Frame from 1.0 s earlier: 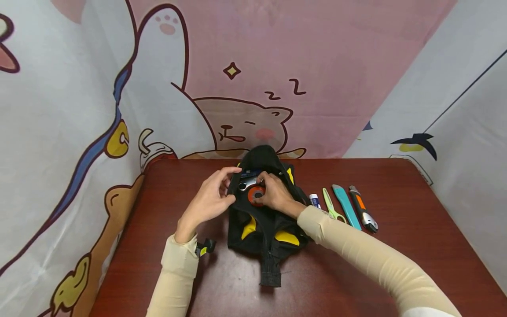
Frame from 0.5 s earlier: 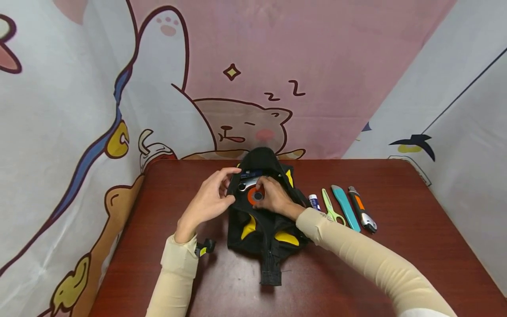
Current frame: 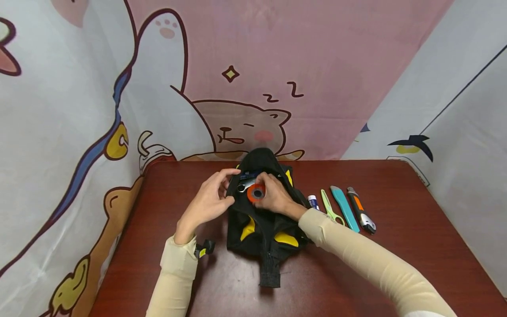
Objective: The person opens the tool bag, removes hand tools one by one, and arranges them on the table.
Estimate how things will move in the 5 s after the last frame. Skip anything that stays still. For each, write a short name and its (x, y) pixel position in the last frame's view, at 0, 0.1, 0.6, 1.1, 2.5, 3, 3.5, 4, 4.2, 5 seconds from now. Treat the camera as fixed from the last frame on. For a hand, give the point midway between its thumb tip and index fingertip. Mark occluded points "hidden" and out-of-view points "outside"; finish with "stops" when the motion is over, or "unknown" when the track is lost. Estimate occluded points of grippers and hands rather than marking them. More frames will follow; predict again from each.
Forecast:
orange tape roll: (256, 194) (257, 192) (258, 186) (266, 181) (345, 186) (369, 197) (378, 201) (379, 204) stops
right hand: (261, 195) (261, 193) (261, 189) (269, 182) (351, 187) (375, 197) (385, 199) (387, 202) stops

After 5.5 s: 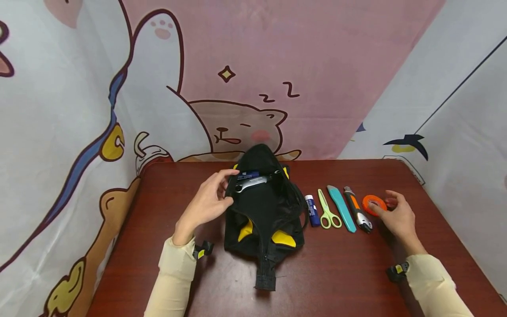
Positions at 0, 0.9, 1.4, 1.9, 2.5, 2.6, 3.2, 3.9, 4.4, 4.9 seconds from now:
right hand: (387, 199) (339, 168) (307, 153) (289, 136) (253, 155) (251, 160) (250, 179) (251, 181) (252, 184) (253, 192)

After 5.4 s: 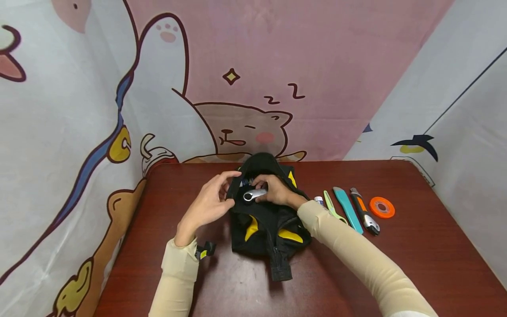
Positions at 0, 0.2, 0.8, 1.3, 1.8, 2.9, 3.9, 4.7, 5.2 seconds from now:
silver utility knife: (257, 194) (257, 191) (258, 192) (258, 189) (258, 186) (289, 177) (382, 183) (404, 203) (402, 204)
right hand: (259, 194) (259, 192) (260, 192) (259, 189) (258, 187) (290, 176) (385, 176) (409, 193) (409, 198)

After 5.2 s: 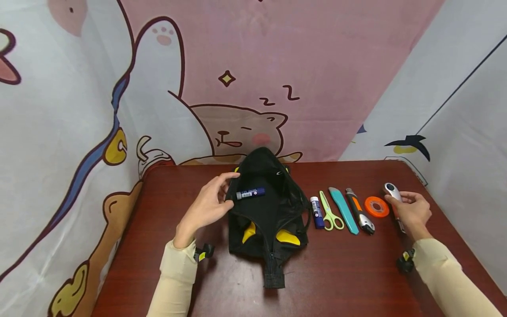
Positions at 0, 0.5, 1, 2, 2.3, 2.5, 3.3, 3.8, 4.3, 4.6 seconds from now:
right hand: (403, 197) (401, 198) (406, 193) (340, 157) (310, 153) (296, 153) (256, 179) (253, 188) (252, 193) (253, 193)

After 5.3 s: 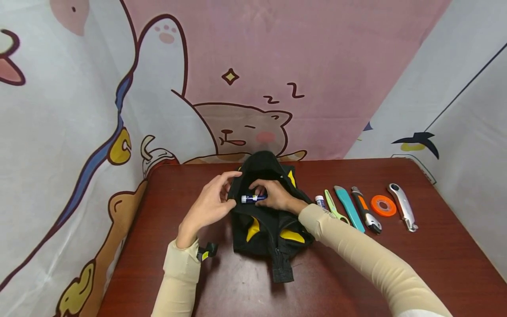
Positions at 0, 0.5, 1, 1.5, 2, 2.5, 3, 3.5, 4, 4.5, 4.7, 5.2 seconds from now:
blue glue stick with white end: (254, 199) (256, 192) (260, 189) (270, 175) (315, 155) (375, 164) (412, 178) (416, 198) stops
right hand: (258, 197) (259, 193) (263, 190) (275, 176) (321, 153) (382, 160) (418, 177) (426, 199) (426, 200) (427, 199) (429, 199) (434, 198)

